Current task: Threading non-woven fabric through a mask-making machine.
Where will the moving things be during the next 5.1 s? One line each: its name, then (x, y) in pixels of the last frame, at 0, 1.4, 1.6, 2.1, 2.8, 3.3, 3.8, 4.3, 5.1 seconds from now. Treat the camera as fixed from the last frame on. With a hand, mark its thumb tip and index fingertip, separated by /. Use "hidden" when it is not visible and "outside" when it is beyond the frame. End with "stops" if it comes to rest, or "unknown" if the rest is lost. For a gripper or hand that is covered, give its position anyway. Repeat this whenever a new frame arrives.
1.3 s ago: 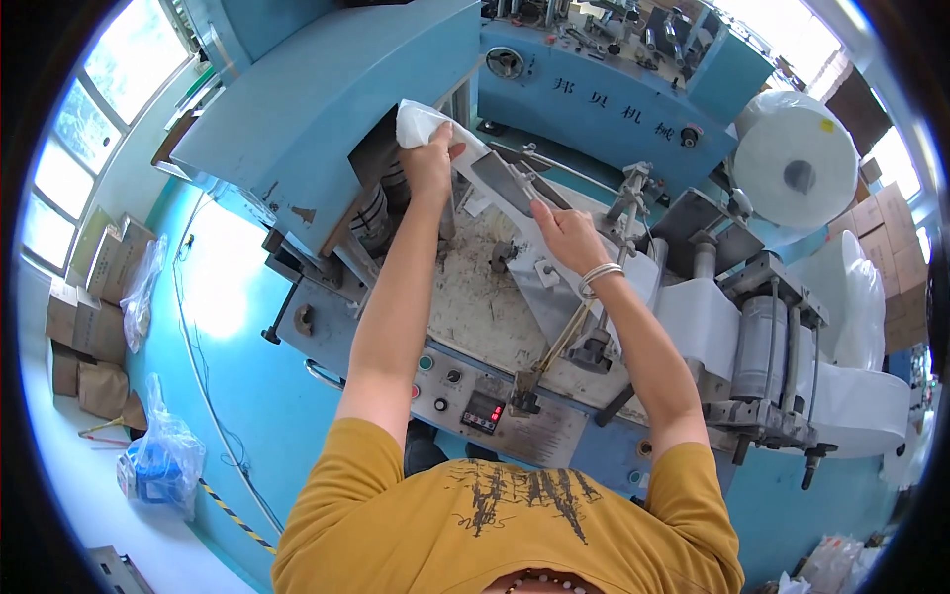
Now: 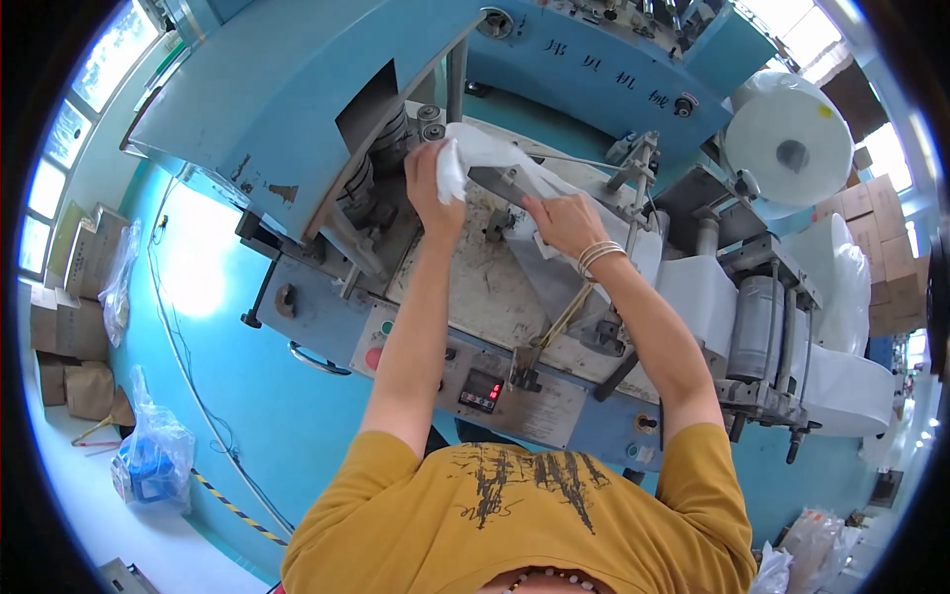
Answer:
white non-woven fabric strip: (531, 178) (432, 132) (482, 147) (537, 209) (567, 227) (567, 237) (552, 227) (560, 237) (558, 224)
left hand: (448, 157)/(444, 146) (446, 156)/(449, 149) (452, 148)/(463, 154) (420, 139)/(417, 124) (389, 148)/(395, 145) (369, 140)/(382, 135) (379, 147)/(388, 140) (377, 156)/(386, 146) (380, 137)/(388, 128)
right hand: (529, 201)/(552, 224) (431, 145)/(443, 108) (461, 122)/(476, 109) (413, 133)/(419, 109) (619, 177)/(622, 163) (672, 278)/(673, 270) (643, 241)/(649, 233) (642, 253)/(644, 247) (642, 228)/(638, 223)

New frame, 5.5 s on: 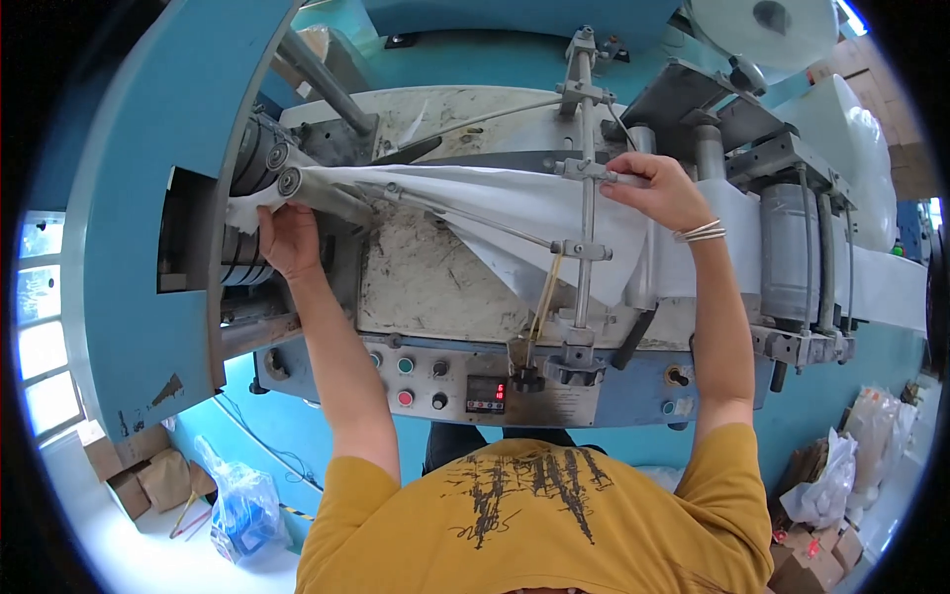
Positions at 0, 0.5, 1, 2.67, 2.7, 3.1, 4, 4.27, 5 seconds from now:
white non-woven fabric strip: (512, 208) (515, 204) (509, 205) (456, 186) (456, 189) (445, 189) (440, 187) (431, 187) (412, 187)
left hand: (257, 211)/(263, 186) (263, 195)/(270, 176) (266, 211)/(270, 194) (282, 225)/(285, 207) (283, 225)/(286, 207) (292, 226)/(292, 210) (301, 231)/(296, 213) (296, 234)/(293, 213) (278, 241)/(278, 224)
right hand: (618, 185)/(613, 174) (608, 166)/(606, 153) (624, 173)/(616, 154) (497, 153)/(506, 145) (486, 153)/(495, 146) (460, 149)/(467, 142) (465, 152)/(459, 144) (452, 160)/(456, 149) (448, 172)/(428, 152)

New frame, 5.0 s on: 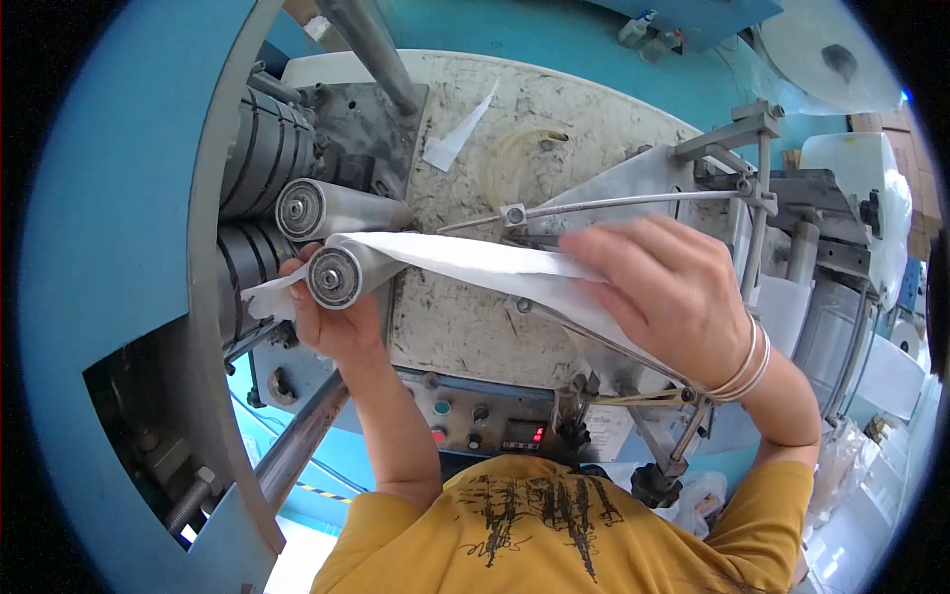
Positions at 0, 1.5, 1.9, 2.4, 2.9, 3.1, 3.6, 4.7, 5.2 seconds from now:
white non-woven fabric strip: (527, 275) (605, 286) (626, 300) (628, 297) (625, 293) (618, 289) (623, 284) (636, 307) (620, 304)
left hand: (293, 293)/(290, 268) (313, 244)/(314, 221) (306, 236)/(314, 215) (305, 234)/(312, 207) (298, 255)/(300, 223) (295, 264)/(293, 228) (304, 250)/(305, 211) (286, 257)/(296, 221) (283, 240)/(290, 200)
right hand: (601, 286)/(586, 257) (819, 276)/(824, 254) (736, 294)/(730, 271) (720, 269)/(714, 265) (718, 267)/(714, 263) (735, 281)/(732, 280) (730, 278)/(732, 278) (725, 344)/(720, 329) (709, 347)/(714, 334)

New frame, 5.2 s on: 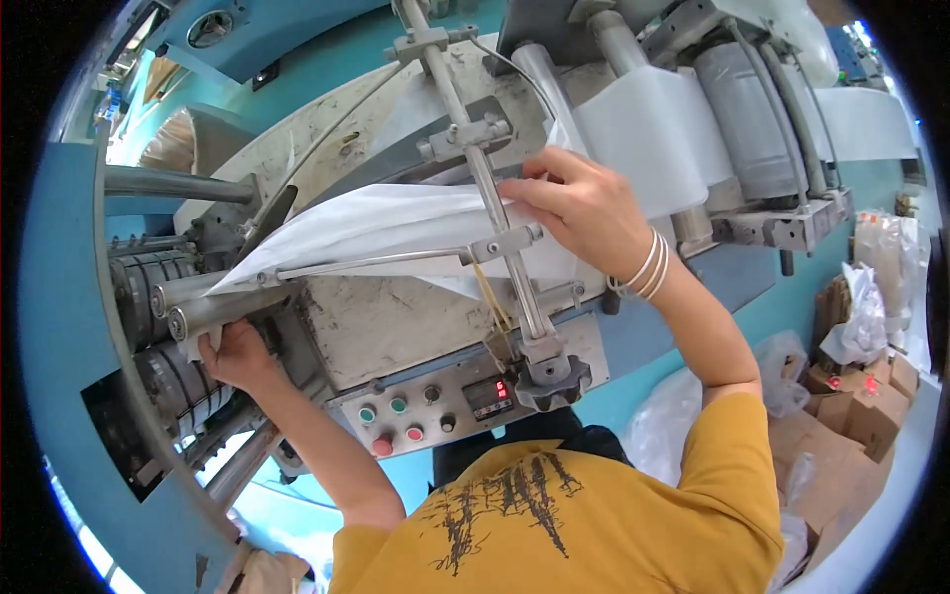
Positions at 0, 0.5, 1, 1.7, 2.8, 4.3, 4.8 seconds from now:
white non-woven fabric strip: (430, 226) (390, 235) (393, 223) (404, 214) (351, 224) (432, 245) (425, 263)
left hand: (202, 333)/(199, 307) (192, 331)/(191, 302) (191, 331)/(184, 303) (194, 325)/(188, 309) (198, 317)/(194, 307) (199, 353)/(197, 327) (193, 352)/(194, 325)
right hand: (530, 200)/(518, 184) (530, 209)/(513, 199) (528, 167)/(528, 150) (519, 128)/(515, 107) (374, 262)/(398, 243) (547, 173)/(536, 171) (530, 184)/(535, 167)

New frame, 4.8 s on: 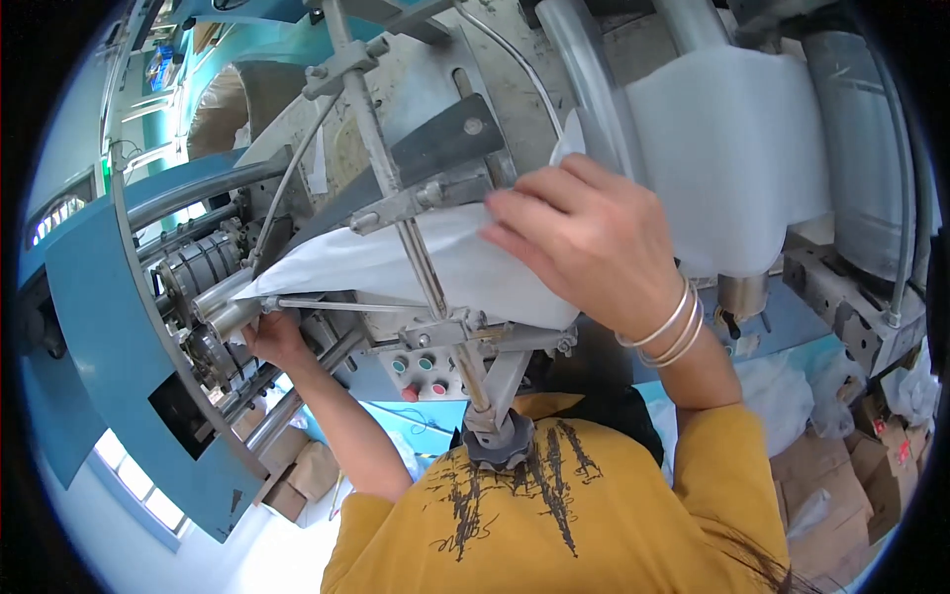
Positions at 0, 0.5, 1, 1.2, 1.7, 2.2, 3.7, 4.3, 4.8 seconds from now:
white non-woven fabric strip: (438, 260) (412, 258) (414, 235) (404, 240) (402, 241) (383, 245) (414, 211) (316, 275) (305, 269)
left hand: (243, 317)/(244, 292) (245, 318)/(247, 291) (257, 307)/(254, 286) (258, 301)/(252, 279) (258, 297)/(253, 278) (253, 294)/(250, 279) (247, 305)/(243, 292) (250, 305)/(245, 292) (255, 306)/(250, 296)
right hand: (515, 228)/(520, 209) (490, 187)/(487, 173) (449, 202)/(439, 171) (465, 188)/(452, 161) (529, 169)/(532, 130) (524, 166)/(516, 142) (434, 271)/(416, 233) (327, 303)/(323, 278) (282, 326)/(275, 280)

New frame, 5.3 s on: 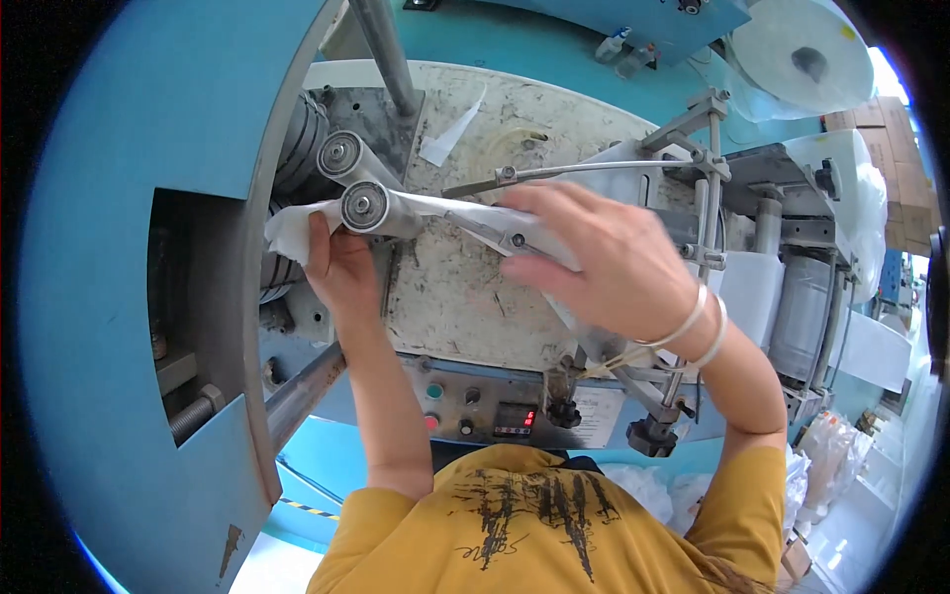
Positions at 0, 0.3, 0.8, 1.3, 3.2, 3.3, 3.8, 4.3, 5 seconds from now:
white non-woven fabric strip: (512, 226) (566, 252) (599, 261) (572, 240) (594, 220) (602, 216) (591, 258) (575, 246) (593, 221)
left hand: (314, 223)/(312, 206) (330, 211)/(328, 199) (315, 198)/(315, 186) (295, 203)/(304, 190) (304, 185)/(324, 164) (312, 180)/(322, 181) (299, 151)/(305, 166) (297, 142)/(309, 134) (307, 156)/(321, 158)
right hand: (533, 269)/(526, 217) (624, 253)/(623, 237) (669, 256)/(668, 242) (758, 376)/(760, 366) (531, 462)/(531, 454) (517, 459)/(518, 450) (432, 466)/(433, 459) (437, 448)/(438, 441) (401, 399)/(406, 378)

